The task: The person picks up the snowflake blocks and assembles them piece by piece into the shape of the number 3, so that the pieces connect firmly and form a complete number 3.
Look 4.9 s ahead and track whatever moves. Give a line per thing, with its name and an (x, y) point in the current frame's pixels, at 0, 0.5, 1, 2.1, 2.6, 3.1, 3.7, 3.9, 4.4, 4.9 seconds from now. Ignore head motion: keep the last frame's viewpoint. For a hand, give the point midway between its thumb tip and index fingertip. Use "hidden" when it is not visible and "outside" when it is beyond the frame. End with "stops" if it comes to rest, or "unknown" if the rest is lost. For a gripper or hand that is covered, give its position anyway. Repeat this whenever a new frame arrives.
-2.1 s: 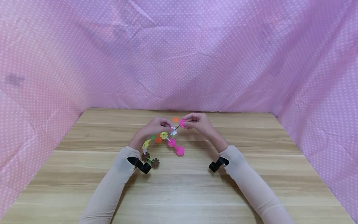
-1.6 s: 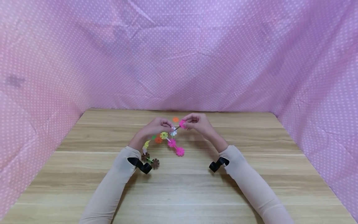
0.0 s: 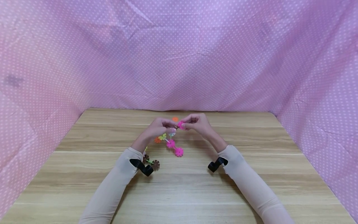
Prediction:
multicolored snowflake block chain: (163, 136) (163, 136) (162, 135) (157, 136) (157, 136) (157, 136) (162, 140) (164, 141) (167, 142) (167, 143)
pink snowflake block: (181, 125) (181, 126) (180, 125) (173, 121) (174, 122) (174, 122) (173, 122) (173, 122) (175, 122) (176, 123)
orange snowflake block: (175, 119) (175, 119) (175, 119) (175, 119) (176, 123) (178, 126) (183, 130) (183, 126) (183, 121) (183, 121)
left hand: (175, 129) (175, 129) (175, 127) (168, 126) (169, 126) (169, 125) (170, 127) (171, 126) (173, 126) (175, 128)
right hand: (180, 123) (180, 124) (179, 123) (177, 122) (173, 122) (178, 127) (182, 129) (182, 126) (183, 121) (183, 121)

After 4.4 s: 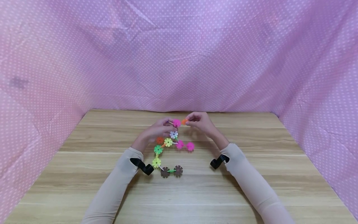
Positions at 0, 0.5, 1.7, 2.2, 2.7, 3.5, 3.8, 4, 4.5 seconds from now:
multicolored snowflake block chain: (168, 142) (168, 144) (166, 148) (167, 149) (167, 149) (165, 149) (159, 150) (154, 149) (147, 150)
pink snowflake block: (177, 123) (178, 124) (177, 127) (178, 128) (179, 129) (177, 129) (169, 128) (164, 127) (157, 128)
orange snowflake block: (185, 122) (184, 122) (182, 126) (182, 126) (183, 127) (180, 126) (173, 126) (167, 126) (160, 126)
left hand: (175, 127) (177, 128) (176, 127) (177, 128) (178, 129) (175, 128) (168, 127) (162, 127) (155, 127)
right hand: (184, 122) (184, 122) (182, 127) (182, 127) (183, 129) (180, 127) (181, 126) (177, 132) (161, 141)

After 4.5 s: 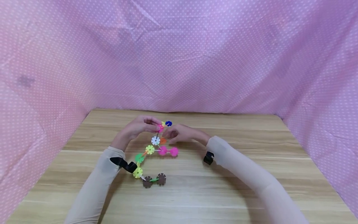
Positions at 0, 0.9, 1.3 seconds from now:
multicolored snowflake block chain: (150, 150) (157, 146) (167, 141)
pink snowflake block: (161, 128) (168, 126) (177, 121)
orange snowflake block: (164, 126) (171, 124) (181, 119)
orange snowflake block: (163, 141) (178, 140) (190, 133)
left hand: (158, 127) (166, 125) (175, 120)
right hand: (164, 141) (176, 142) (188, 132)

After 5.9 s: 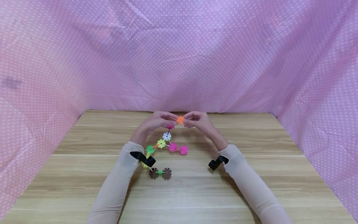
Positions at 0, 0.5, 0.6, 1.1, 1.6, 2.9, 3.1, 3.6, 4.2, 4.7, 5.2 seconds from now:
multicolored snowflake block chain: (161, 144) (153, 143) (152, 143) (151, 141) (151, 142) (162, 147) stops
pink snowflake block: (171, 126) (161, 125) (159, 125) (156, 124) (158, 125) (165, 128) stops
orange snowflake block: (181, 120) (171, 117) (169, 117) (167, 116) (167, 116) (172, 119) stops
blue snowflake block: (165, 125) (165, 125) (165, 125) (165, 125) (164, 124) (180, 127) (181, 124) (182, 122) (181, 118) stops
left hand: (175, 121) (165, 119) (163, 118) (161, 117) (161, 118) (167, 122) (167, 121) (167, 122) stops
right hand: (183, 120) (177, 123) (175, 125) (167, 127) (164, 127) (180, 127) (181, 124) (181, 121) (181, 119) (180, 119) (178, 120)

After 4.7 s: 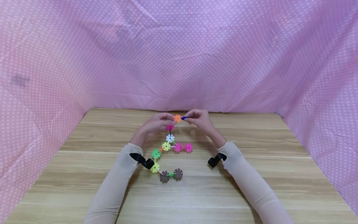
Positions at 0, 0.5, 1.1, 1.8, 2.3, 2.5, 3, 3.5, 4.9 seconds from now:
multicolored snowflake block chain: (166, 146) (164, 147) (164, 149) (164, 151) (164, 150) (162, 149) (157, 149) stops
pink snowflake block: (170, 127) (169, 127) (168, 129) (169, 130) (168, 129) (166, 128) (158, 128) (153, 127) (154, 128)
orange snowflake block: (177, 118) (176, 119) (175, 120) (176, 120) (175, 120) (173, 119) (164, 117) (160, 115) (161, 116)
blue snowflake block: (185, 118) (184, 118) (182, 120) (182, 121) (181, 120) (179, 120) (170, 118) (165, 115) (166, 117)
left hand: (174, 121) (174, 120) (173, 120) (175, 121) (174, 120) (172, 120) (164, 118) (158, 116) (159, 117)
right hand: (184, 118) (182, 119) (180, 120) (181, 122) (179, 121) (178, 121) (176, 122) (166, 125) (162, 129)

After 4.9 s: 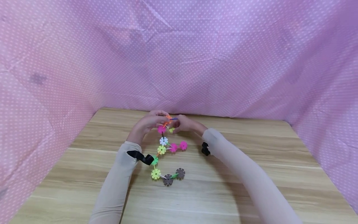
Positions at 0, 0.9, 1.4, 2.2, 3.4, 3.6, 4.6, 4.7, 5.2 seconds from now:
multicolored snowflake block chain: (162, 150) (167, 150) (168, 150) stops
pink snowflake block: (162, 129) (171, 129) (172, 130) (173, 131) stops
orange snowflake block: (169, 118) (179, 120) (180, 121) (181, 122) stops
blue snowflake block: (174, 119) (184, 121) (185, 121) (187, 123) stops
yellow snowflake block: (171, 130) (192, 128) (194, 124) stops
left hand: (167, 119) (178, 120) (179, 120) (180, 121) (183, 123) stops
right hand: (169, 130) (190, 126) (194, 123) stops

